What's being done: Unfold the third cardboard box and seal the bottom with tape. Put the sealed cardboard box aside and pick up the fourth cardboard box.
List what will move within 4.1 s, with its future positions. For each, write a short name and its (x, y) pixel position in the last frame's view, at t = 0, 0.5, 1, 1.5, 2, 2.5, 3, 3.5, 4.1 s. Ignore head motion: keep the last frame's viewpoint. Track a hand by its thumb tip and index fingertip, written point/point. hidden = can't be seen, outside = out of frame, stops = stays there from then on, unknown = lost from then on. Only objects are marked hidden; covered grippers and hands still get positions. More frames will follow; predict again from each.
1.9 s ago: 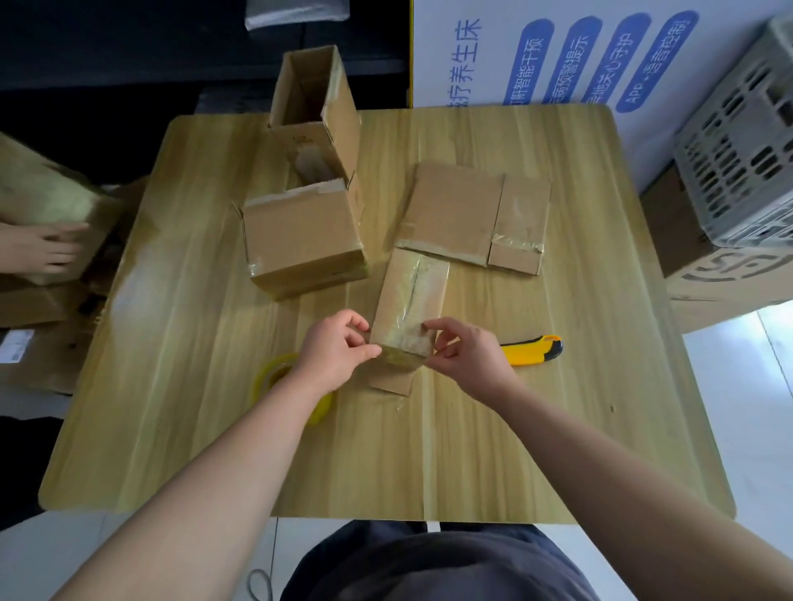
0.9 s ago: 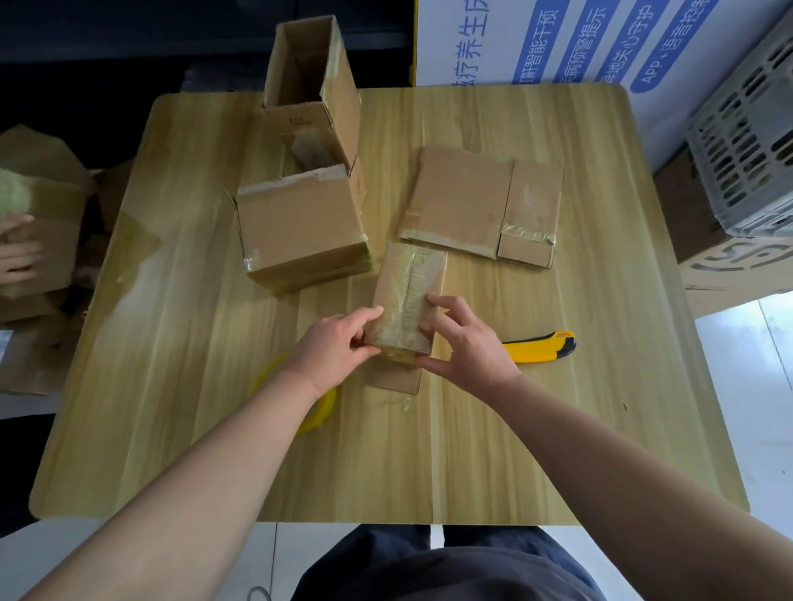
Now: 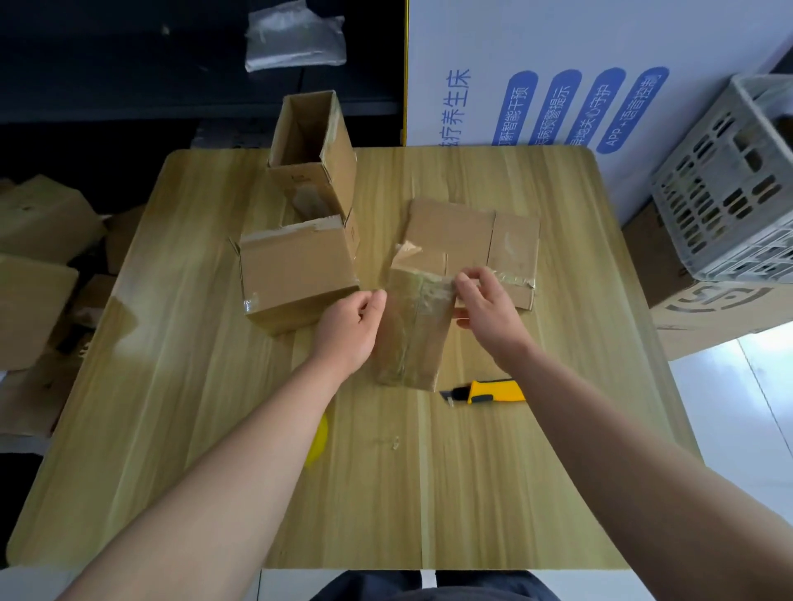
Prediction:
small taped cardboard box: (415, 322) (396, 320) (389, 339) (358, 349) stops
cardboard box with dark seam: (473, 245) (473, 245) (473, 245) (478, 248) (499, 241) (554, 235) (549, 331) (506, 443) (547, 416)
left hand: (380, 291)/(381, 310) (409, 341)/(412, 304) (401, 301)/(395, 286) (442, 248)/(424, 241) (463, 244)/(432, 233) (515, 225)/(481, 202) (491, 271)/(455, 275) (448, 372)/(409, 378) (488, 343)/(458, 361)
right hand: (458, 275)/(452, 281) (457, 335)/(442, 323) (461, 304)/(460, 288) (537, 269)/(535, 267) (533, 269)/(548, 264) (628, 200)/(593, 247) (654, 269)/(599, 350) (615, 365)/(576, 447) (655, 365)/(607, 417)

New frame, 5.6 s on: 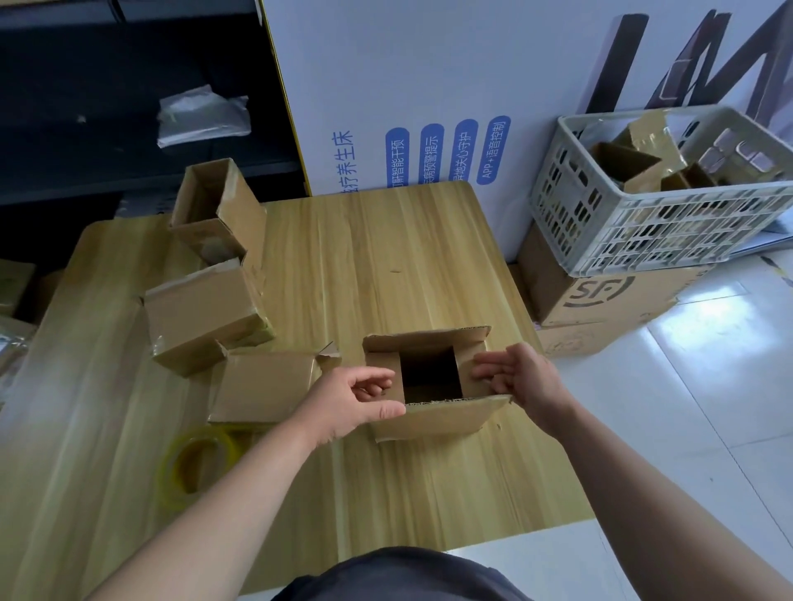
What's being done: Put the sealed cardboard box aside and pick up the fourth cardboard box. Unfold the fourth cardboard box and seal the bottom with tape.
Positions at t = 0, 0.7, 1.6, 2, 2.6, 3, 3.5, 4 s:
cardboard box with dark seam: (432, 384) (428, 394) (419, 395) (416, 398) (409, 400) (415, 404) stops
yellow tape roll: (200, 467) (200, 467) (200, 467) (193, 468) (247, 482) (324, 382) (397, 342) (404, 329)
left hand: (405, 405)/(399, 374) (387, 385)/(382, 356) (380, 392)/(383, 361) (263, 438)/(250, 450) (268, 482)/(243, 492) (309, 367)/(323, 369) (371, 321)/(387, 325) (368, 307)/(374, 318)
right hand: (507, 353)/(472, 364) (472, 380)/(460, 364) (394, 403)/(407, 353) (394, 393)/(408, 352) (394, 392)/(408, 352) (402, 383)/(406, 352) (449, 374)/(420, 341) (413, 382)/(423, 334)

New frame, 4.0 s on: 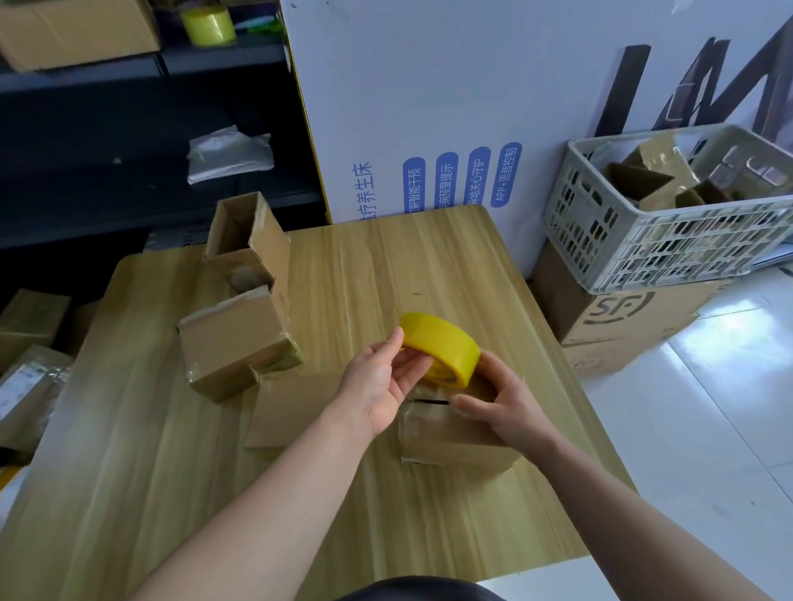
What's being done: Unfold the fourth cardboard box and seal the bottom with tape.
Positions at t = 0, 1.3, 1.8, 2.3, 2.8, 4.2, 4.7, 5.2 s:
yellow tape roll: (439, 349) (441, 355) (456, 369) (458, 367) (461, 371) (496, 400) (503, 404) (490, 402)
left hand: (404, 329)/(410, 339) (403, 322)/(396, 337) (403, 362)/(407, 359) (390, 352)/(382, 336) (394, 360)/(398, 372) (401, 380)/(403, 384) (417, 382)/(404, 398) (391, 367)/(395, 379)
right hand: (450, 402)/(456, 354) (457, 398)/(461, 355) (478, 381)/(477, 343) (470, 388)/(475, 355) (468, 375)/(472, 365) (504, 408)/(524, 392) (517, 410)/(541, 404) (501, 414)/(533, 406)

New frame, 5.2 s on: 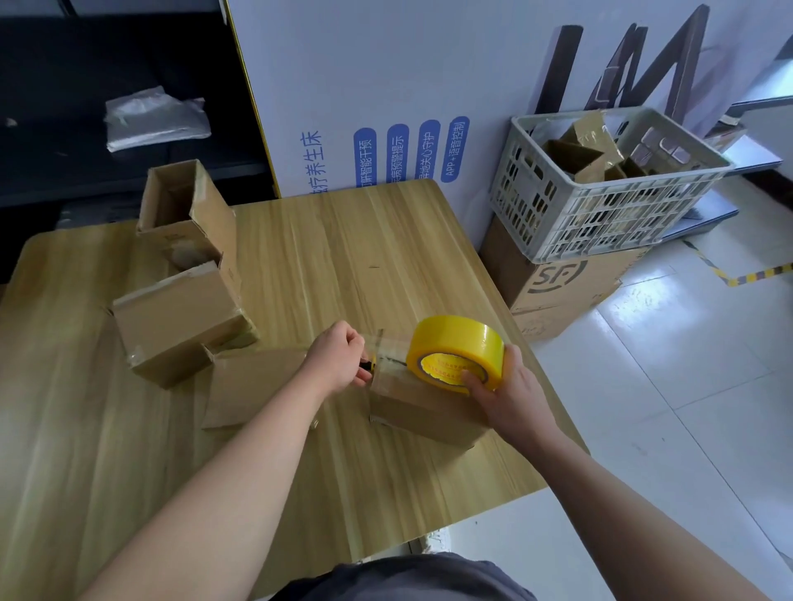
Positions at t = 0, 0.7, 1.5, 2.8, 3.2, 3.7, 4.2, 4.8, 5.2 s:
cardboard box with dark seam: (426, 397) (425, 396) (433, 399) (439, 386) (431, 381) (416, 372) (417, 372) (397, 364) (397, 364)
yellow tape roll: (455, 354) (450, 355) (451, 352) (523, 418) (511, 422) (501, 434) (510, 430) (504, 422) (496, 432)
left hand: (355, 334)/(360, 345) (366, 355)/(369, 361) (407, 411)/(406, 338) (416, 384)/(419, 333) (465, 373)/(412, 327) (471, 381)/(433, 336) (483, 399)/(411, 393) (471, 392)/(473, 408) (456, 397)/(458, 411)
right hand: (463, 368)/(491, 360) (458, 369)/(486, 360) (462, 382)/(469, 349) (515, 405)/(518, 409) (506, 406)/(502, 413) (494, 415)/(499, 428) (503, 421)/(511, 428) (488, 402)/(498, 419) (444, 350)/(440, 343)

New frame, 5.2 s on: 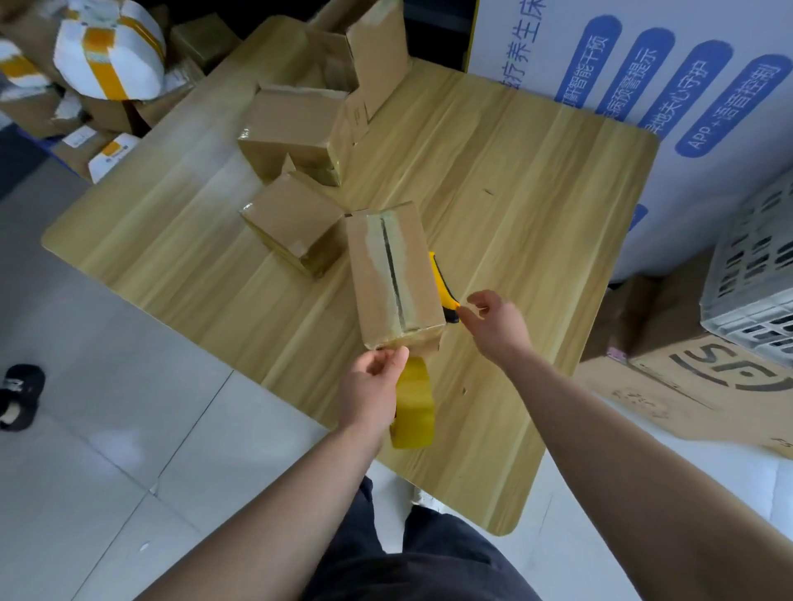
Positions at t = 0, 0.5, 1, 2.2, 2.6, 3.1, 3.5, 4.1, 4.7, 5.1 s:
yellow tape roll: (411, 403) (401, 395) (393, 402) (386, 389) (353, 424) (326, 395) (304, 298) (421, 157) (472, 173) (468, 181)
yellow and black utility knife: (442, 288) (444, 281) (529, 354) (479, 376) stops
left hand: (404, 342)/(398, 356) (398, 342)/(394, 349) (405, 358)/(398, 356) (393, 330)/(384, 346) (366, 368)/(365, 370) (326, 339)/(317, 354) (298, 241)/(282, 256) (278, 99)/(272, 118) (350, 184)/(345, 190) (348, 196)/(348, 207)
right hand: (459, 307)/(468, 301) (441, 309)/(463, 294) (529, 331)/(515, 356) (409, 308)/(407, 267) (402, 314)/(402, 274) (377, 335)/(401, 289) (385, 287)/(385, 259) (403, 138)/(430, 155) (446, 162)/(472, 161) (443, 176)/(466, 175)

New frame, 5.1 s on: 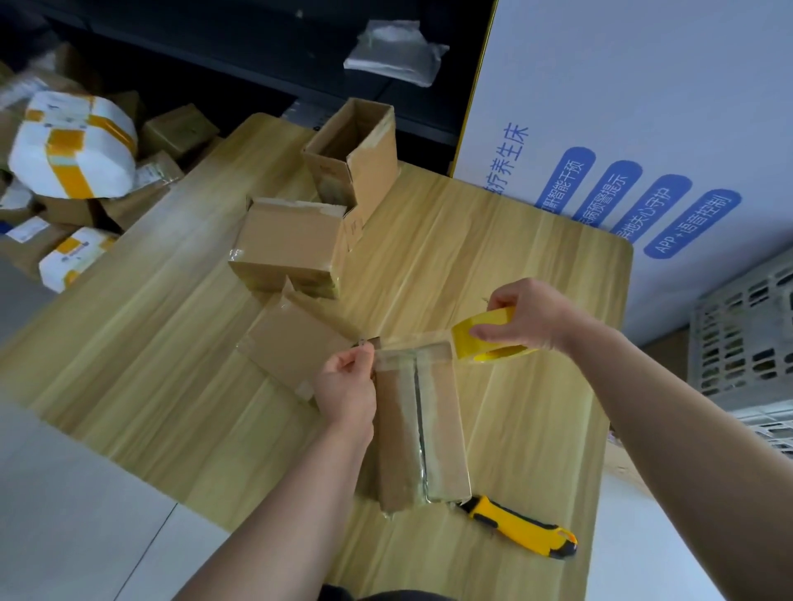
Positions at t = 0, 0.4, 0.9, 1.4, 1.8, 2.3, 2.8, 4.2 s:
cardboard box with dark seam: (421, 425) (421, 425) (395, 431) (366, 393) (374, 381) (368, 386) (372, 380) (372, 380)
yellow tape roll: (494, 335) (487, 351) (485, 377) (467, 426) (454, 447) (448, 460) (457, 473) (433, 474)
yellow and black utility knife: (520, 528) (520, 528) (520, 528) (520, 528) (520, 528) (520, 528) (520, 528) (521, 424)
left hand: (366, 344)/(366, 354) (368, 342)/(361, 345) (373, 354)/(347, 330) (428, 354)/(392, 312) (436, 355)/(411, 306) (419, 392)/(414, 367) (452, 423)/(438, 424) (445, 414)/(433, 422)
right hand: (469, 330)/(490, 324) (469, 345)/(491, 350) (464, 360)/(484, 374) (474, 400)/(478, 429) (463, 429)/(468, 456) (459, 448)/(443, 460) (469, 456)/(452, 469) (513, 421)/(533, 433)

